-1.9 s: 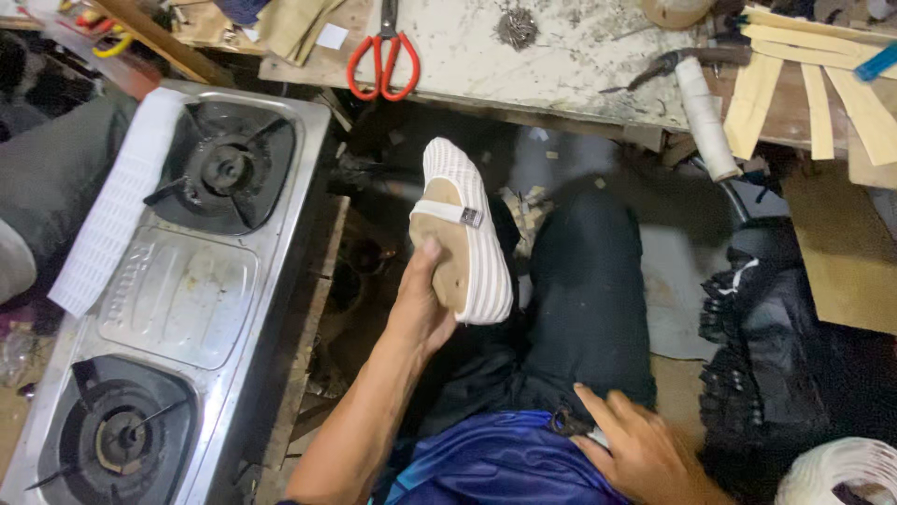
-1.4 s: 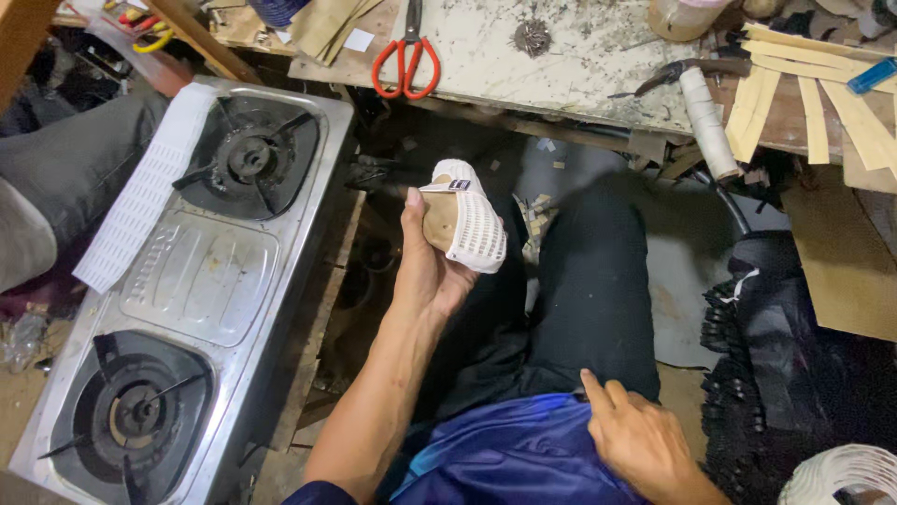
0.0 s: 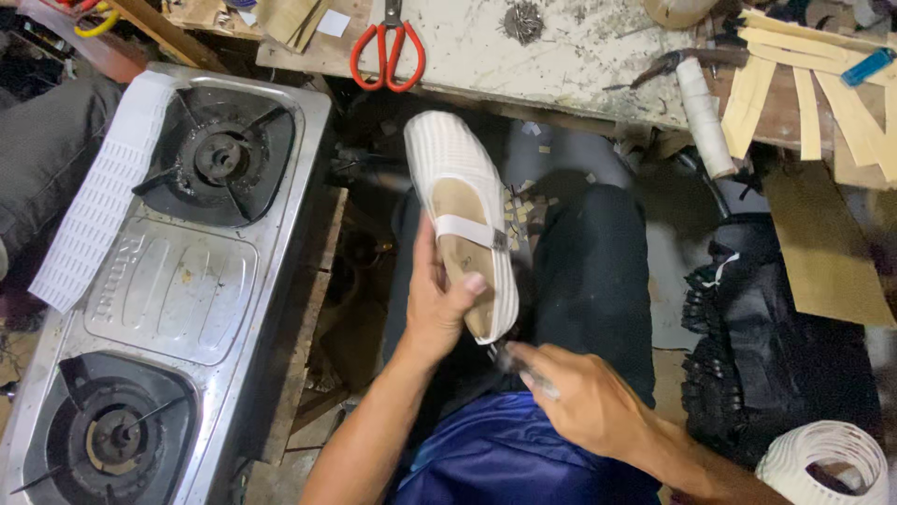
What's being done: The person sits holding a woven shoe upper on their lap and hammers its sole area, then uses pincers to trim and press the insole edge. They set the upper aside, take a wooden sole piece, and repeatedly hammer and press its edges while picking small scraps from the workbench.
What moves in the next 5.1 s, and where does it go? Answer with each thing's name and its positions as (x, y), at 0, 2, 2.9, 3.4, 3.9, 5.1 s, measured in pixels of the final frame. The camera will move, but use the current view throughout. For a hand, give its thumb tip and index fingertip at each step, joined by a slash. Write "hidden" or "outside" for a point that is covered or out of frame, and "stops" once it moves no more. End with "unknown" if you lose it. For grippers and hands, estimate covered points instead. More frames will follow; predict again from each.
white woven shoe on a last: (462, 224) (441, 84) outside outside outside hidden
metal pincers with white handles: (524, 370) hidden (483, 44) stops
left hand: (478, 282)/(434, 205) (437, 122)/(414, 106) unknown
right hand: (527, 382)/(511, 347) (492, 140)/(489, 116) outside outside outside (525, 323)/(544, 304)

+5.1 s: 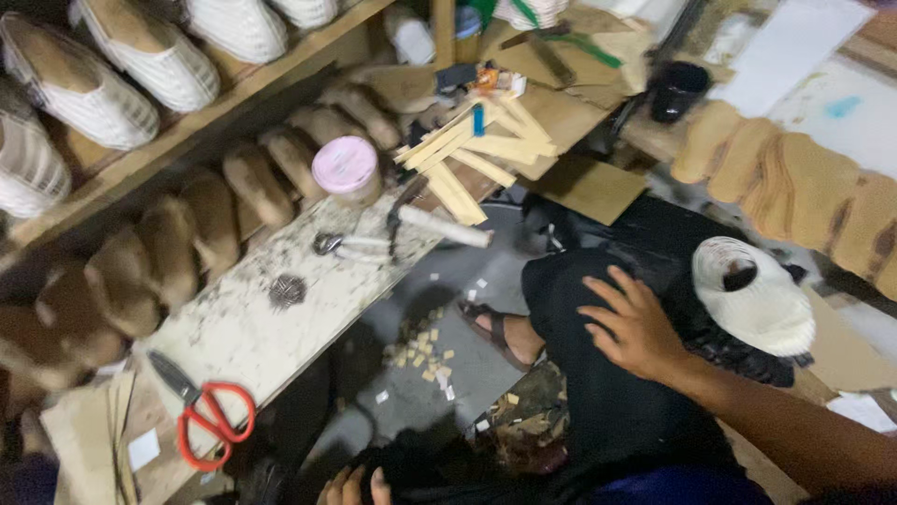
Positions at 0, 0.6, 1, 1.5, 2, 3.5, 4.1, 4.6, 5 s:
wooden shoe last: (362, 115) (362, 115) (362, 115) (362, 115) (362, 115) (379, 63) (464, 156) (470, 344) (481, 363)
plastic jar with pink lid: (346, 171) (346, 171) (346, 171) (346, 171) (346, 171) (346, 171) (346, 171) (377, 146) (377, 134)
left hand: (376, 465)/(359, 464) (419, 405)/(402, 404) (428, 399)/(412, 396) (464, 380)/(444, 374) (459, 340)/(444, 339) (429, 355)/(416, 350) (478, 338)/(435, 324) (484, 403)/(438, 338) (470, 405)/(447, 363)
right hand: (593, 332)/(585, 312) (581, 340)/(566, 325) (566, 350)/(549, 335) (565, 330)/(548, 316) (544, 297)/(527, 282) (393, 77)/(403, 68) (517, 183)/(507, 163) (420, 162)/(406, 123) (392, 152)/(382, 104)

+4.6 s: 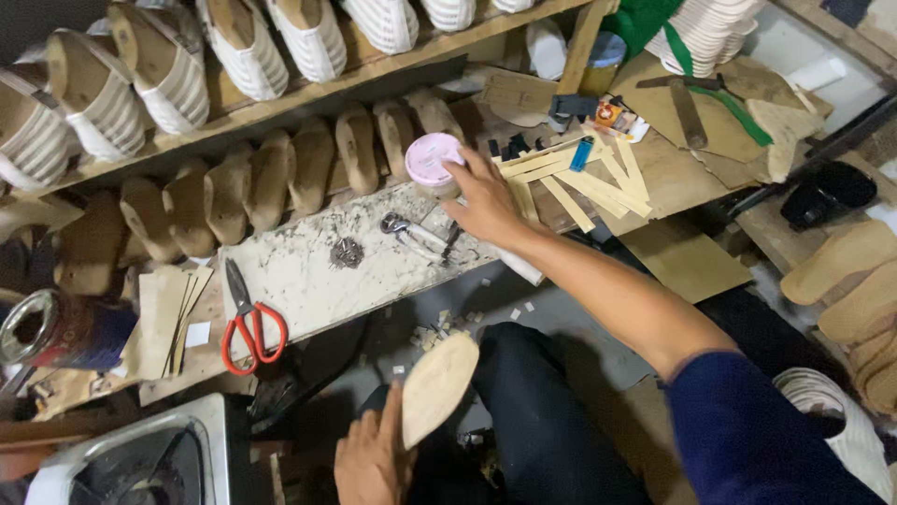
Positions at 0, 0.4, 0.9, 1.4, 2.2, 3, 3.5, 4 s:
wooden shoe last: (436, 390) (447, 403) (444, 408) (423, 415) (473, 415) (459, 449) (471, 435) (407, 431)
plastic jar with pink lid: (436, 164) (438, 152) (674, 155) (683, 167) (684, 178) stops
tan insole: hidden hidden hidden hidden hidden hidden (565, 424) (493, 396)
left hand: (412, 458)/(393, 380) (409, 448)/(405, 399) (397, 433)/(399, 405) (387, 434)/(379, 410) (432, 450)/(430, 401) (420, 498)/(414, 437) (439, 468)/(438, 412) (415, 452)/(384, 409)
right hand: (446, 207)/(446, 165) (427, 186)/(434, 138) (646, 179)/(672, 138) (666, 222)/(703, 176) (773, 343)/(793, 308) outside (508, 444)/(501, 432) (469, 427)/(454, 401)

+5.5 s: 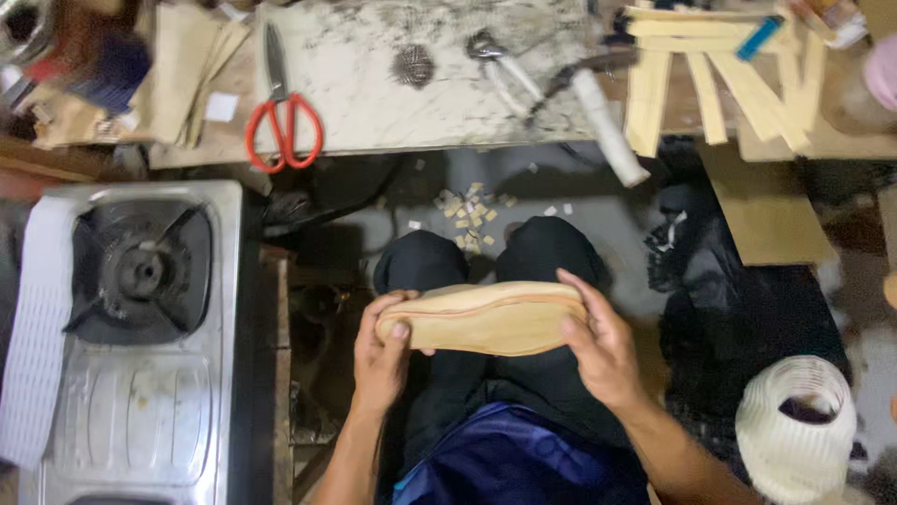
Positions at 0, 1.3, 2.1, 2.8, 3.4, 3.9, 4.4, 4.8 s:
wooden shoe last: (481, 300) (488, 276) (482, 267) (490, 260) (491, 250) (497, 262) stops
tan insole: (481, 325) (489, 276) (483, 267) (492, 260) (493, 249) (499, 261) stops
left hand: (402, 323)/(401, 297) (431, 273)/(421, 254) (426, 263)/(418, 245) (430, 255)/(425, 238) (431, 245)/(424, 228) (439, 255)/(432, 239) stops
right hand: (561, 316)/(562, 272) (474, 148)/(476, 134) (458, 68)/(453, 59) (459, 45)/(448, 44) (466, 38)/(452, 29) (493, 64)/(485, 61) (479, 111)/(473, 102) (460, 256)/(462, 251)

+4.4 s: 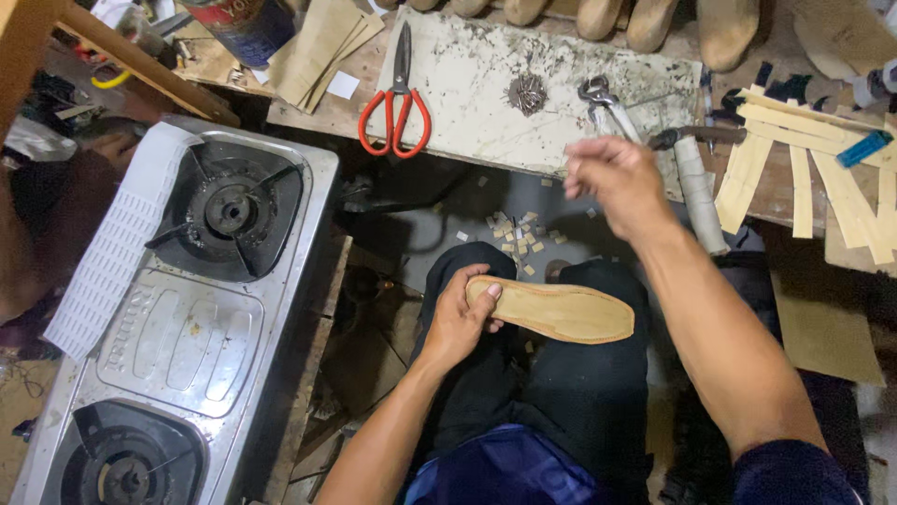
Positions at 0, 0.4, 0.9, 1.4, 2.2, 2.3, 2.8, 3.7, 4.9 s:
hammer with white-wrapped handle: (694, 182) (694, 182) (694, 182) (694, 182) (696, 185) (705, 193) (638, 388) (598, 446) hidden
wooden shoe last: (549, 310) (548, 311) (545, 311) (545, 310) (550, 320) (552, 319) (550, 323) (543, 327) (547, 408)
tan insole: (551, 310) (551, 311) (546, 311) (546, 310) (551, 320) (553, 320) (551, 323) (545, 327) (545, 415)
left hand: (496, 288)/(490, 270) (495, 292)/(489, 274) (492, 294)/(486, 275) (492, 293)/(486, 275) (495, 297)/(491, 280) (496, 297)/(491, 281) (496, 300)/(491, 285) (485, 311)/(482, 292) (547, 398)/(545, 361)
right hand: (574, 166)/(569, 155) (521, 295)/(522, 291) (516, 292)/(517, 289) (512, 294)/(515, 286) (688, 202)/(717, 173) (693, 214)/(727, 182) (604, 393)/(610, 351) (600, 481)/(614, 440) (559, 407)/(572, 371)

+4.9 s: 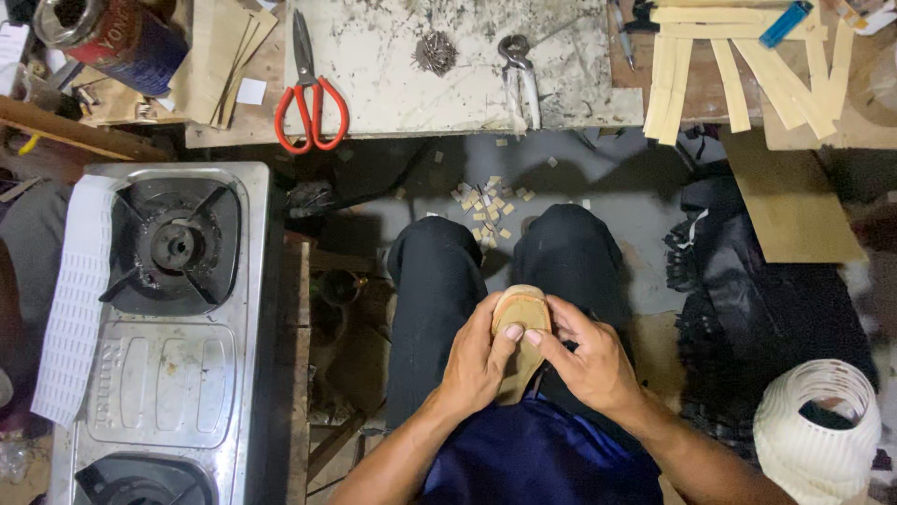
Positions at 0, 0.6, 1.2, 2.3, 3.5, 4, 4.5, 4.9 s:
hammer with white-wrapped handle: hidden (572, 361) (572, 361) (572, 361) (622, 361) (597, 330) (593, 347) (609, 387)
wooden shoe last: (520, 337) (480, 314) (476, 297) (532, 328) (531, 323) (529, 322) (540, 298) (573, 244)
tan insole: (520, 344) (480, 314) (476, 297) (532, 328) (530, 323) (529, 322) (540, 298) (581, 218)
left hand: (516, 326)/(509, 293) (463, 274)/(464, 253) (464, 257)/(466, 237) (548, 296)/(553, 282) (552, 304)/(541, 274) (549, 303)/(536, 269) (540, 265)/(524, 244) (477, 241)/(466, 210)
right hand: (532, 332)/(540, 296) (474, 84)/(470, 63) (487, 66)/(478, 59) (552, 292)/(563, 283) (597, 358)/(603, 335) (593, 351)/(596, 315) (565, 410)/(591, 355) (610, 298)/(635, 251)

